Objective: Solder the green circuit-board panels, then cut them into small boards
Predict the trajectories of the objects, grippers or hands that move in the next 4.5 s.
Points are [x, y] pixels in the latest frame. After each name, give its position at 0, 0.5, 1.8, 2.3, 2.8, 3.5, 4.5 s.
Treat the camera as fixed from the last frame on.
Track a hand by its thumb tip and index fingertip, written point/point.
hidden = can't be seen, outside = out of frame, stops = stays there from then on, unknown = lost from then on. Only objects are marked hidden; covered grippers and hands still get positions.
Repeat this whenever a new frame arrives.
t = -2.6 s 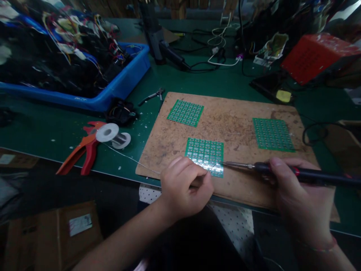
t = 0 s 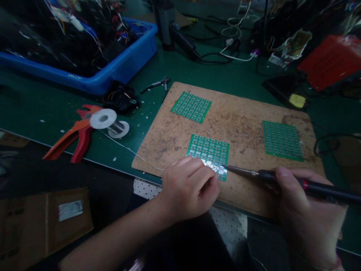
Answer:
black and red soldering iron: [293, 182] [294, 183] [295, 182] [301, 184] [298, 184] [300, 184] [296, 184]
left hand: [212, 177]/[211, 183] [213, 177]/[211, 183] [216, 175]/[214, 179] [208, 176]/[209, 175] [211, 180]/[211, 185] [212, 180]/[212, 185] [213, 179]/[213, 183]
right hand: [275, 169]/[278, 176] [277, 169]/[279, 176] [277, 168]/[278, 175] [284, 168]/[283, 176] [279, 169]/[280, 176] [284, 169]/[283, 177] [280, 169]/[281, 177]

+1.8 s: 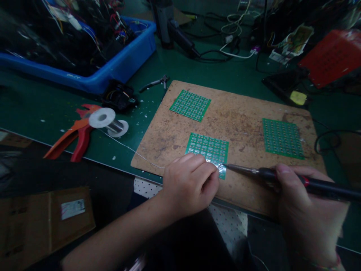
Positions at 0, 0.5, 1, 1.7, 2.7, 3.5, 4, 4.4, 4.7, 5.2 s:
thin solder wire strand: [156, 166] [148, 165] [153, 167] stops
left hand: [214, 173]/[213, 177] [206, 174]/[207, 173] [209, 178]/[209, 183] [210, 178]/[211, 183] [212, 177]/[212, 181] [210, 178]/[209, 183] [209, 176]/[209, 182] [209, 176]/[209, 182] [209, 176]/[209, 182] [210, 175]/[211, 179]

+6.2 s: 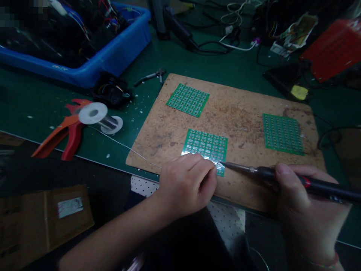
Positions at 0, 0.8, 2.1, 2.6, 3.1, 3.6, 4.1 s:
black and red soldering iron: [292, 179] [303, 181] [297, 180] [295, 180] [299, 179] [297, 180] [296, 180]
thin solder wire strand: [152, 163] [121, 152] [142, 177] [143, 177] [142, 177] [146, 175] [146, 175]
left hand: [211, 172]/[211, 175] [174, 159]/[179, 162] [205, 175]/[204, 180] stops

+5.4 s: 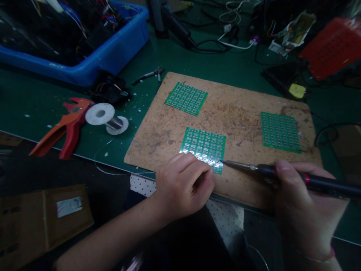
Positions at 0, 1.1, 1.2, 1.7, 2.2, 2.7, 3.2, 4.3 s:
black and red soldering iron: [293, 177] [302, 180] [306, 181] [294, 186] [284, 183] stops
thin solder wire strand: [147, 173] [124, 175] [117, 176] [125, 178] [132, 177] [133, 176] [135, 176] [137, 177]
left hand: [206, 173]/[208, 177] [190, 167]/[194, 157] [181, 167]/[183, 159] [191, 185]/[192, 190] [193, 181]/[193, 188] [194, 181]/[193, 188] [196, 180]/[195, 188] [197, 180]/[195, 189]
right hand: [276, 162]/[279, 170] [288, 163]/[289, 172] [294, 164]/[294, 175] [273, 169]/[273, 177] [264, 167]/[267, 175] stops

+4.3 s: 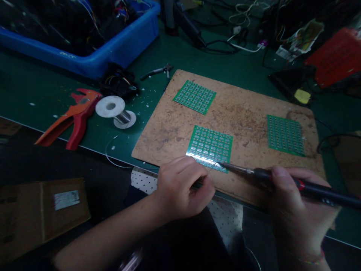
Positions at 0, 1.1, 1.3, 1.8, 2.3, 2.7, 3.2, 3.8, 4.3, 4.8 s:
black and red soldering iron: [290, 184] [293, 183] [293, 183] [290, 182] [290, 182] [291, 182] [291, 182] [291, 182] [300, 184] [295, 187]
thin solder wire strand: [148, 171] [149, 170] [151, 170] [151, 170] [151, 170] [151, 170] [152, 171] [152, 171] [128, 169] [137, 170]
left hand: [207, 177]/[204, 186] [208, 176]/[206, 184] [210, 176]/[208, 185] [210, 176]/[207, 184] [210, 176]/[207, 183] [210, 174]/[208, 182] [211, 174]/[208, 181] [211, 172]/[208, 181] [195, 168]/[201, 160] [198, 175]/[201, 178]
right hand: [273, 167]/[274, 176] [277, 168]/[278, 177] [277, 167]/[279, 177] [272, 167]/[274, 176] [273, 167]/[275, 175] [277, 168]/[279, 177] [276, 167]/[278, 177] [274, 167]/[277, 176] [288, 168]/[289, 178] [284, 172]/[283, 180]

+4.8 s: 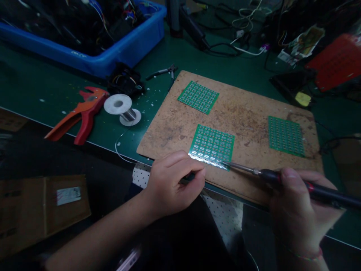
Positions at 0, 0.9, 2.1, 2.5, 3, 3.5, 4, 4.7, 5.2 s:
black and red soldering iron: [294, 184] [286, 182] [288, 181] [287, 181] [286, 181] [286, 182] stops
thin solder wire strand: [143, 165] [149, 165] [150, 165] stops
left hand: [201, 171]/[204, 174] [205, 173]/[205, 177] [208, 172]/[207, 176] [207, 172]/[207, 176] [208, 171]/[207, 177] [209, 170]/[207, 176] [210, 171]/[208, 176] [211, 170]/[209, 177] [210, 167]/[213, 166]
right hand: [284, 170]/[283, 178] [269, 168]/[272, 175] [274, 168]/[277, 176] [272, 168]/[274, 175] [271, 167]/[274, 175] [271, 167]/[274, 175] [276, 167]/[278, 176] stops

